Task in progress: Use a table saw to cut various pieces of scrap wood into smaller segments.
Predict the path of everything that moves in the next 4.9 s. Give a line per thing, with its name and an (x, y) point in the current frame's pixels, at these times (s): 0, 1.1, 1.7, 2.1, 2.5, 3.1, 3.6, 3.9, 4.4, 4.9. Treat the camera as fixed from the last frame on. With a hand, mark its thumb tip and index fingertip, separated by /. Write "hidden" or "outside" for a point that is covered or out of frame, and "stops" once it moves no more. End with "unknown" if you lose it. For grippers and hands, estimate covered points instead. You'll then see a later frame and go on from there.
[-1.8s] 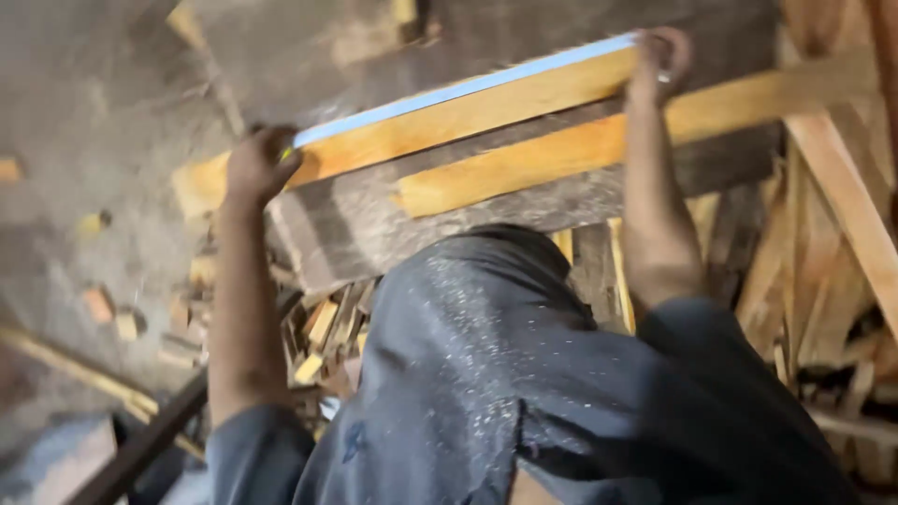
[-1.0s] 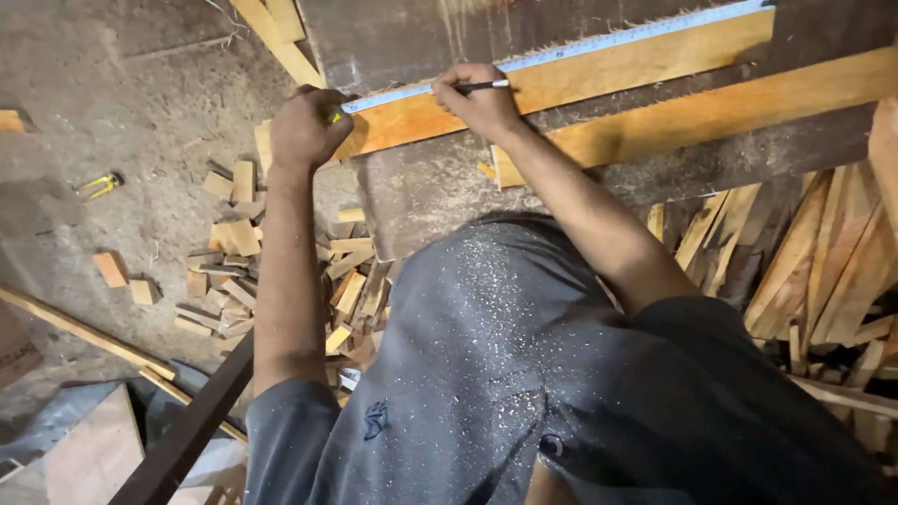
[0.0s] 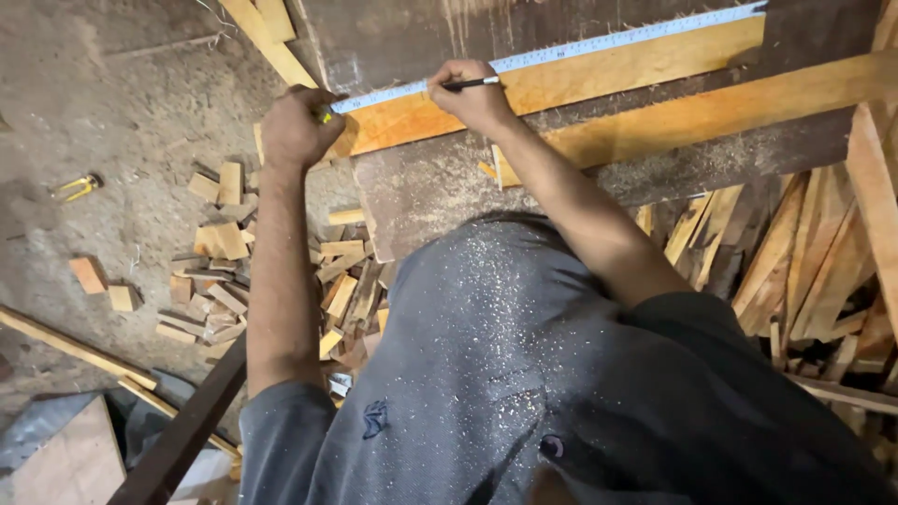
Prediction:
yellow tape measure: (324, 114) (477, 206) (455, 195) stops
black pencil with white end: (471, 83) (726, 53) (808, 49) (703, 48) (584, 48) (584, 13) (586, 5) outside outside outside
stacked pair of long yellow planks: (516, 86) (486, 76) (564, 66) (604, 55) (616, 41) (621, 15) (621, 2) outside outside outside
left hand: (339, 113)/(334, 95) (443, 176)/(420, 130) (444, 118)/(427, 63) (477, 106)/(463, 43) (482, 85)/(468, 22) (478, 66)/(465, 4) (482, 54)/outside (483, 43)/outside (482, 31)/outside (480, 30)/outside
right hand: (431, 87)/(433, 88) (725, 26)/(756, 10) (785, 34)/(822, 18) outside (568, 87)/(573, 5) (569, 65)/outside (572, 52)/outside (573, 44)/outside (568, 38)/outside (567, 32)/outside

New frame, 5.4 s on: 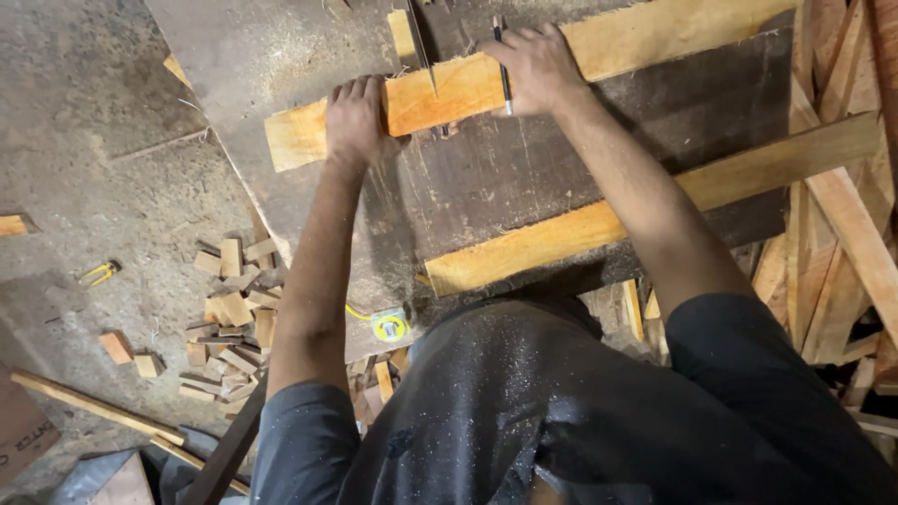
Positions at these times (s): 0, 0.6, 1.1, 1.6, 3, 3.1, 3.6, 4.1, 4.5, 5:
yellow tape measure: (390, 327) (390, 327) (390, 327) (390, 327) (390, 327) (390, 327) (390, 327) (399, 331) (432, 326) (344, 257)
black pencil with white end: (502, 67) (498, 61) (574, 70) (664, 303) (486, 221) (501, 215) (522, 179) (518, 253) (483, 258) (523, 185)
stacked pair of long yellow planks: (533, 67) (532, 59) (670, 42) (486, 254) (194, 197) (194, 197) hidden hidden hidden hidden
short orange board: hidden hidden (383, 219) hidden (363, 245) (381, 237) (419, 222) (433, 248) stops
left hand: (405, 131)/(376, 76) (398, 128)/(371, 73) (426, 204)/(390, 154) (392, 314)/(313, 311) (374, 250)/(341, 199) (379, 241)/(357, 198) (406, 243)/(381, 191) (420, 311)/(393, 282) (455, 287)/(426, 242) (357, 235)/(348, 210)
right hand: (495, 117)/(485, 42) (492, 105)/(480, 37) (529, 87)/outside (613, 282)/(606, 166) (467, 213)/(479, 189) (478, 203)/(489, 181) (503, 172)/(510, 152) (503, 234)/(513, 217) (449, 266)/(448, 247) (506, 164)/(513, 147)

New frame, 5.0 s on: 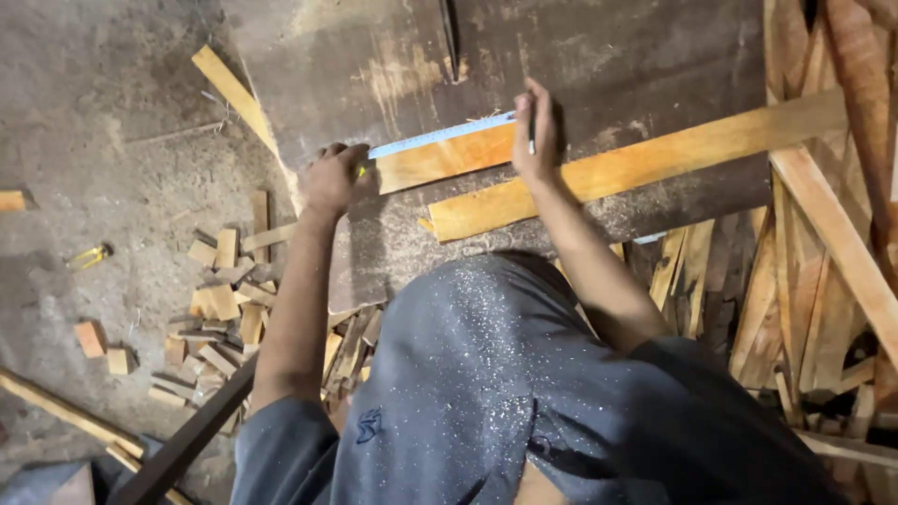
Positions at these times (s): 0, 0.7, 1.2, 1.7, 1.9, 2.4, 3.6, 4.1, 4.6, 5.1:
yellow tape measure: (361, 167) (362, 159) (370, 212) (376, 223) (378, 227) (385, 238) stops
black pencil with white end: (532, 126) (459, 149) (484, 142) (512, 98) (511, 101) (511, 93) (505, 65) (516, 114) (527, 150) (538, 183)
short orange board: (442, 157) (442, 157) (452, 141) (490, 90) (495, 90) (494, 85) (494, 57) (519, 88) (513, 149) (480, 174)
small square wood offcut: hidden hidden hidden hidden hidden hidden hidden (373, 63) (668, 36) hidden
left hand: (372, 172)/(367, 150) (373, 160)/(368, 143) (382, 208)/(360, 184) (402, 156)/(384, 130) (439, 137)/(415, 82) (439, 129)/(425, 78) (435, 98)/(422, 48) (388, 90)/(348, 60) (449, 252)/(436, 216) (457, 188)/(419, 177)
right hand: (518, 102)/(524, 90) (425, 151)/(427, 151) (457, 154)/(460, 111) (495, 126)/(489, 68) (493, 130)/(490, 67) (496, 127)/(491, 66) (488, 92)/(487, 31) (488, 128)/(491, 65) (529, 175)/(535, 164) (515, 171)/(526, 155)

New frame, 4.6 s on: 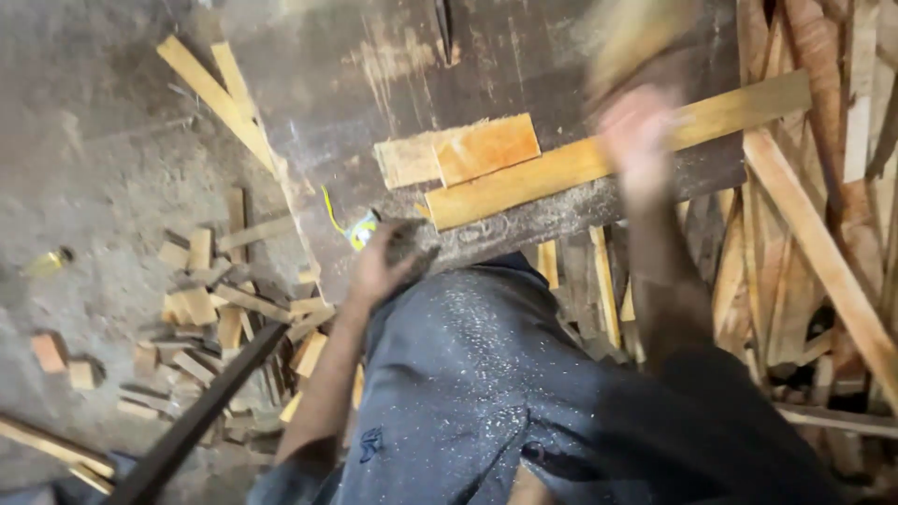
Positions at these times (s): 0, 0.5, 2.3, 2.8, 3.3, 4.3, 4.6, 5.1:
yellow tape measure: (363, 233) (363, 233) (363, 233) (363, 233) (363, 233) (363, 233) (235, 221) (213, 182)
black pencil with white end: (501, 150) (512, 183) hidden hidden hidden (386, 219) (415, 142) (457, 117)
short orange board: (487, 149) (454, 175) (296, 164) (258, 220) stops
dark brown board: hidden hidden hidden (391, 215) (391, 215) (319, 275) (336, 141) (353, 119)
left hand: (425, 255)/(410, 219) (431, 190)/(392, 180) (288, 182)/(279, 180) (307, 194)/(291, 191) (347, 192)/(311, 177) (227, 273)/(274, 266) (262, 224)/(246, 193) (245, 184)/(226, 151)

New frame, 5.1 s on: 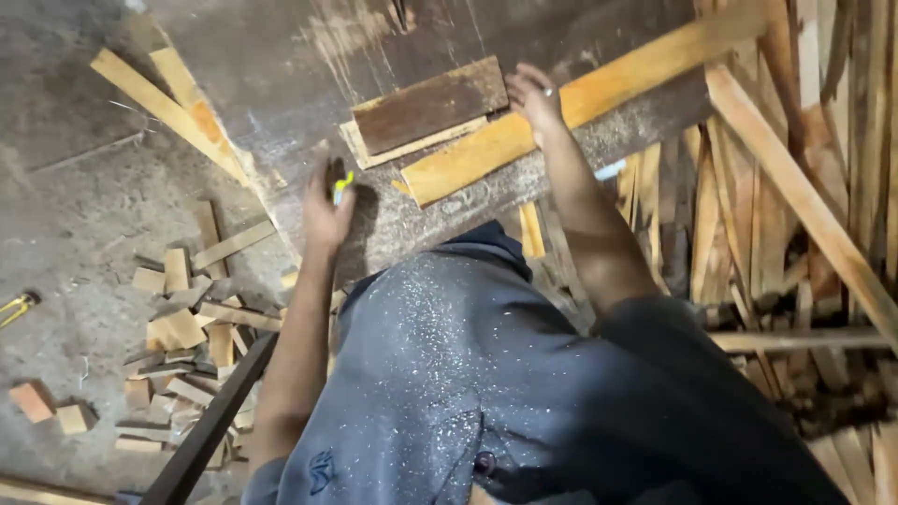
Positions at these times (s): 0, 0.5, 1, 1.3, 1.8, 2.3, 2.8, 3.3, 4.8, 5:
yellow tape measure: (340, 187) (400, 168) (467, 146) (413, 159) (339, 141) (413, 198) (400, 170) (364, 124) (358, 154) (394, 128)
black pencil with white end: (540, 88) (517, 68) (480, 136) (532, 108) (501, 91) (472, 164) (537, 117) (545, 59) (519, 71) (537, 76)
dark brown board: (429, 105) (430, 79) (508, 40) (508, 40) (508, 40) (508, 40) (508, 40) (508, 40) (463, 65) (486, 64)
left hand: (353, 186)/(328, 155) (359, 134)/(345, 117) (477, 153)/(438, 100) (432, 166)/(409, 144) (341, 157)/(331, 134) (419, 211)/(404, 190) (409, 179)/(390, 169) (378, 142)/(359, 132) (370, 155)/(340, 123) (400, 126)/(365, 96)
right hand: (514, 79)/(516, 66) (487, 64)/(490, 41) (456, 136)/(449, 123) (496, 98)/(506, 79) (485, 46)/(470, 33) (442, 162)/(434, 151) (505, 112)/(488, 107) (513, 45)/(520, 34) (498, 51)/(504, 32) (510, 69)/(523, 44)

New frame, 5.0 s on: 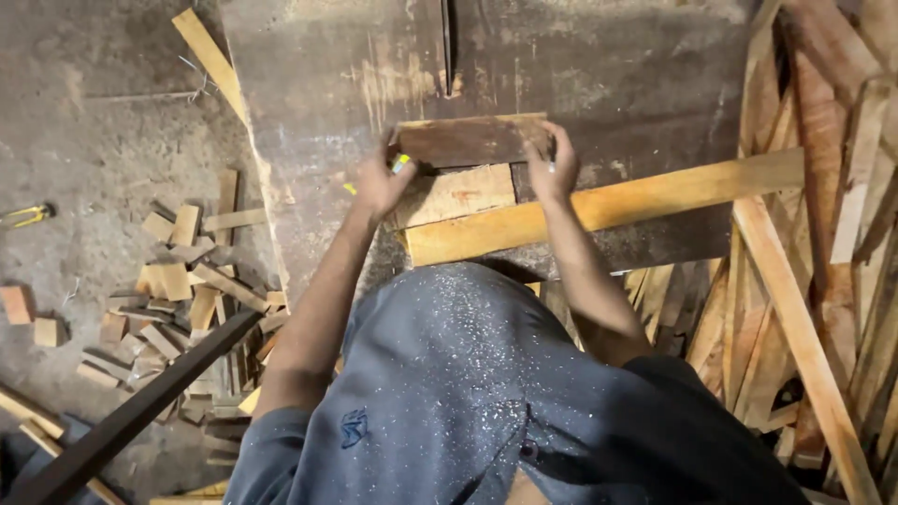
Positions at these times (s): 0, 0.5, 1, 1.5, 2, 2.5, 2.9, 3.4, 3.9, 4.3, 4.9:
yellow tape measure: (400, 164) (420, 211) (421, 216) (424, 213) (425, 217) (425, 221) (425, 221) (386, 224) (239, 360) (196, 293) (257, 289)
black pencil with white end: (551, 154) (501, 142) (490, 107) (490, 106) (489, 97) (488, 81) (487, 72) (462, 164) (383, 263) (377, 286) (429, 290)
dark brown board: (471, 140) (511, 132) (524, 92) (522, 85) (521, 72) (518, 55) (516, 41) (421, 144) (162, 313) (22, 253) hidden
left hand: (411, 162)/(387, 126) (438, 217)/(428, 192) (436, 219)/(429, 199) (438, 217)/(429, 196) (439, 218)/(430, 199) (440, 222)/(430, 202) (437, 223)/(429, 203) (402, 217)/(406, 215) (248, 345)/(254, 343) (172, 274)/(182, 269) (269, 285)/(260, 280)
right hand: (528, 141)/(546, 122) (471, 166)/(477, 109) (476, 144)/(472, 79) (472, 145)/(468, 77) (472, 136)/(470, 69) (471, 119)/(471, 50) (469, 104)/(469, 38) (437, 176)/(416, 126) (355, 273)/(341, 235) (351, 282)/(351, 255) (419, 264)/(425, 252)

